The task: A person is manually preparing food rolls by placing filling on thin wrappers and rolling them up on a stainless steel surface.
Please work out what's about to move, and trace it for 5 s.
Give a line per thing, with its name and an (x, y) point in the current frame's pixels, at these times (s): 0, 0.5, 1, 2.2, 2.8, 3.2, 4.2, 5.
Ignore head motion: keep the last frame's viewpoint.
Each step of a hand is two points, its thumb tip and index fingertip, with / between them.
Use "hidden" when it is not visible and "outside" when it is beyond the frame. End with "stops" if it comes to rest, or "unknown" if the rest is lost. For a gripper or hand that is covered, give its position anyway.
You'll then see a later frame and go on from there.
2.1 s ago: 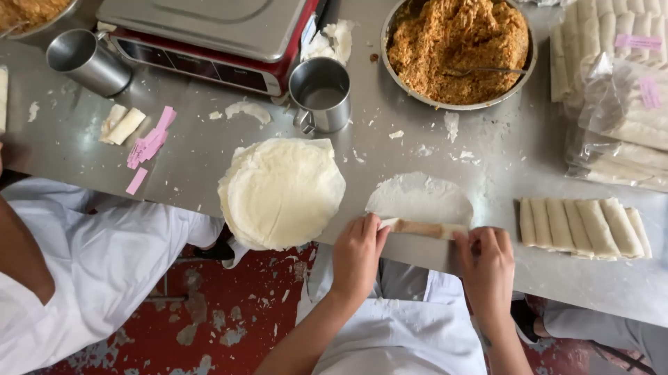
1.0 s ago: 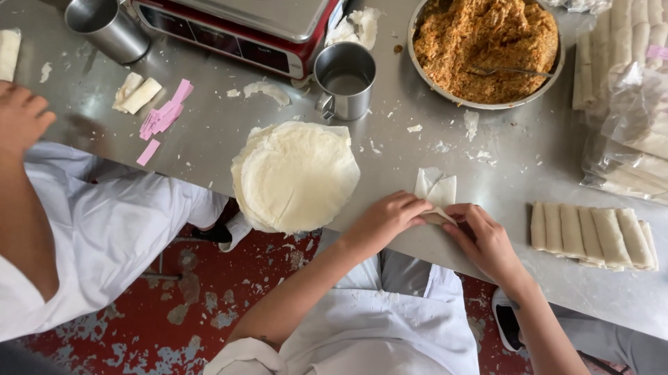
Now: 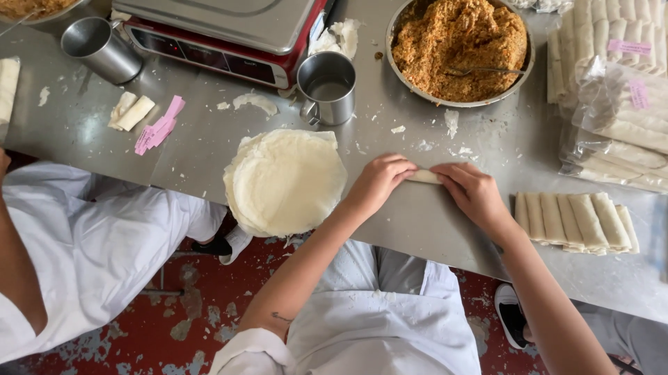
spring roll: (425, 176) (423, 212) (427, 241) (631, 228) stops
small bunch of round wrappers: (286, 182) (286, 182) (286, 182) (283, 185) (353, 214) (360, 218) (365, 208) (365, 210)
left hand: (414, 174)/(416, 170) (419, 219)/(418, 213) (411, 241)/(419, 226) (322, 210)/(313, 199) (382, 235)/(377, 211) (371, 240)/(385, 243) (394, 247)/(382, 249) (365, 253)/(372, 244)
right hand: (439, 177)/(434, 172) (429, 221)/(422, 207) (432, 255)/(428, 236) (657, 267)/(648, 257) (397, 234)/(405, 208) (413, 233)/(406, 241) (408, 235)/(402, 233) (403, 248)/(399, 217)

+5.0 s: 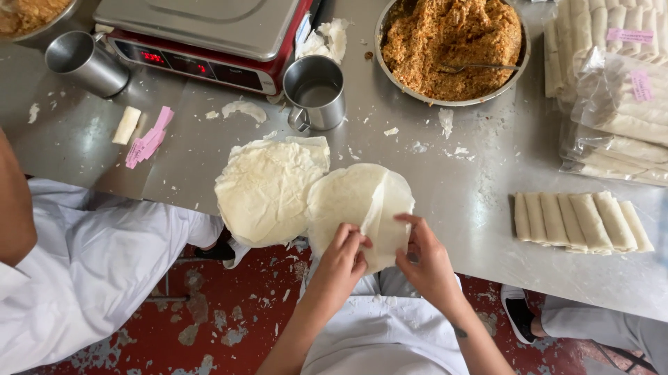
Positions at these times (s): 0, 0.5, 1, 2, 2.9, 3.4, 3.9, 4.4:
thin round spring roll wrapper: (355, 210) (381, 222) (390, 239) (397, 244) (403, 239) (319, 236) (228, 253) (375, 274)
small bunch of round wrappers: (361, 214) (379, 217) (392, 237) (399, 243) (412, 240) (429, 230) (272, 194) (272, 194)
left hand: (362, 258)/(369, 249) (366, 194)/(356, 197) (371, 214)/(374, 196) (393, 216)/(380, 207) (377, 214)/(364, 208) (309, 219)/(299, 208) (206, 273)/(213, 257) (349, 263)/(383, 240)
right hand: (400, 252)/(395, 220) (421, 194)/(419, 189) (423, 227)/(421, 216) (415, 220)/(431, 204) (448, 221)/(448, 228) (462, 220)/(462, 227) (314, 194)/(344, 150) (386, 287)/(390, 280)

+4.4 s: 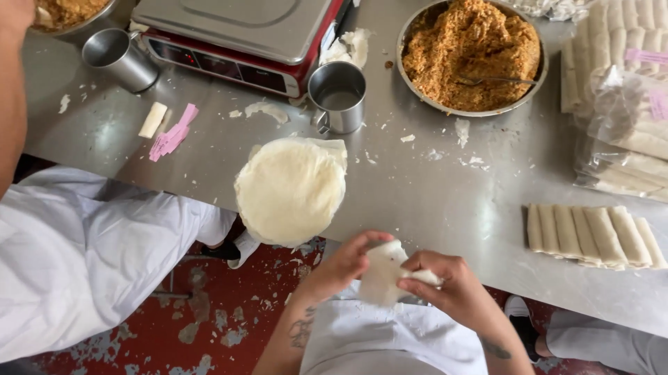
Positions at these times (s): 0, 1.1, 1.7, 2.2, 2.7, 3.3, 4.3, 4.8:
thin round spring roll wrapper: (388, 273) (424, 237) (425, 232) (422, 226) (428, 227) stops
torn strip of wrapper: hidden hidden hidden hidden (362, 225) (370, 223) (385, 124) (385, 124)
left hand: (365, 260)/(396, 242) (385, 234)/(387, 218) (413, 217)/(421, 185) (379, 211)/(373, 188) (354, 224)/(351, 226) (365, 235)/(366, 223) (429, 226)/(419, 186) (453, 270)/(432, 211)
right hand: (399, 286)/(402, 280) (463, 224)/(465, 203) (462, 213)/(465, 206) (437, 214)/(440, 204) (381, 247)/(380, 240) (379, 247)/(374, 224) (437, 217)/(441, 187) (296, 106)/(336, 128)

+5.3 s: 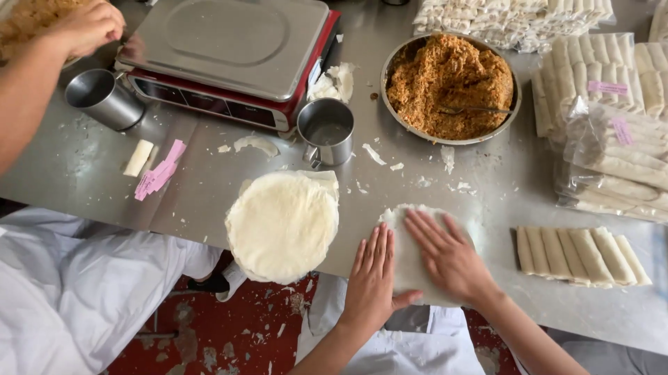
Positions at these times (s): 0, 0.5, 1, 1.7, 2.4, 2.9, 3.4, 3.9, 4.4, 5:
thin round spring roll wrapper: (417, 255) (417, 255) (417, 255) (417, 255) (417, 255) (417, 255) (417, 255) (422, 253) (426, 244) (422, 246)
metal fork: (473, 109) (473, 109) (468, 86) (475, 109) (470, 279) (450, 275) (426, 257) (485, 177) (469, 118) (469, 118)
portion of orange filling: hidden hidden hidden hidden (419, 273) (415, 277) (419, 277) (419, 277) (423, 268) (419, 258)
left hand: (426, 297)/(392, 232) (427, 270)/(394, 227) (428, 259)/(406, 224) (428, 261)/(405, 220) (382, 293)/(398, 254) (398, 303)/(399, 256) (405, 305)/(394, 249) (413, 287)/(406, 283) (423, 278)/(424, 252) (392, 252)/(404, 245)
right hand: (418, 253)/(405, 218) (453, 131)/(442, 136) (484, 99)/(483, 96) (483, 110)/(468, 102) (482, 282)/(477, 274) (456, 277)/(451, 273) (436, 265)/(433, 266) (504, 192)/(491, 186) (427, 278)/(429, 246) (450, 256)/(448, 253)

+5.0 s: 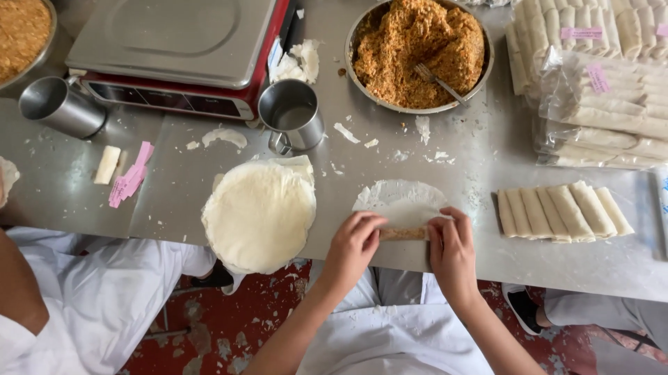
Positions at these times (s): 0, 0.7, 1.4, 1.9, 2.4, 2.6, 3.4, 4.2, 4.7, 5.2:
thin round spring roll wrapper: (403, 221) (407, 218) (403, 218) (402, 206) (402, 190) (404, 185) (412, 254) (622, 212) stops
small bunch of round wrappers: (259, 216) (259, 216) (259, 216) (259, 216) (259, 216) (259, 216) (259, 216) (259, 216) (260, 217) (296, 217)
left hand: (376, 229)/(387, 222) (384, 236)/(381, 225) (395, 237)/(396, 225) (397, 219)/(395, 208) (386, 196)/(392, 185) (395, 190)/(397, 185) (395, 256)/(401, 246) (284, 240)/(284, 229) (294, 233)/(289, 229) (322, 229)/(324, 225)
right hand: (434, 227)/(433, 224) (427, 233)/(449, 230) (409, 236)/(416, 232) (410, 219)/(408, 211) (419, 193)/(409, 187) (411, 187)/(407, 182) (418, 262)/(410, 234) (629, 207)/(631, 194) (431, 233)/(421, 224) (374, 250)/(366, 242)

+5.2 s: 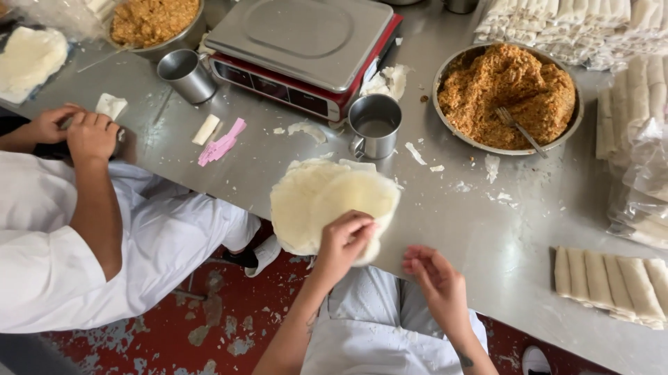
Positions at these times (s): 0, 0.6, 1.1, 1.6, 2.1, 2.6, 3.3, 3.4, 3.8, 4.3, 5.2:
small bunch of round wrappers: (353, 211) (405, 239) (417, 229) (421, 235) (425, 246) (434, 250) (460, 274) (466, 276) (472, 271) (385, 212) (314, 203)
thin round spring roll wrapper: hidden hidden hidden hidden (414, 248) (430, 257) (396, 259) (385, 261) (349, 258) (253, 270) (440, 258)
left hand: (373, 229)/(376, 226) (440, 253)/(439, 257) (442, 277)/(442, 267) (444, 274)/(448, 261) (421, 244)/(420, 240) (438, 237)/(437, 237) (357, 228)/(361, 234) (343, 229)/(349, 236) (297, 231)/(306, 242) (215, 254)/(226, 272) (408, 243)/(406, 249)
right hand: (417, 262)/(411, 253) (447, 268)/(448, 258) (467, 286)/(457, 270) (459, 281)/(460, 273) (469, 276)/(466, 268) (475, 250)/(473, 250) (518, 259)/(525, 295) (522, 261)/(528, 296) (533, 257)/(535, 293) (406, 222)/(393, 199) (486, 253)/(483, 242)

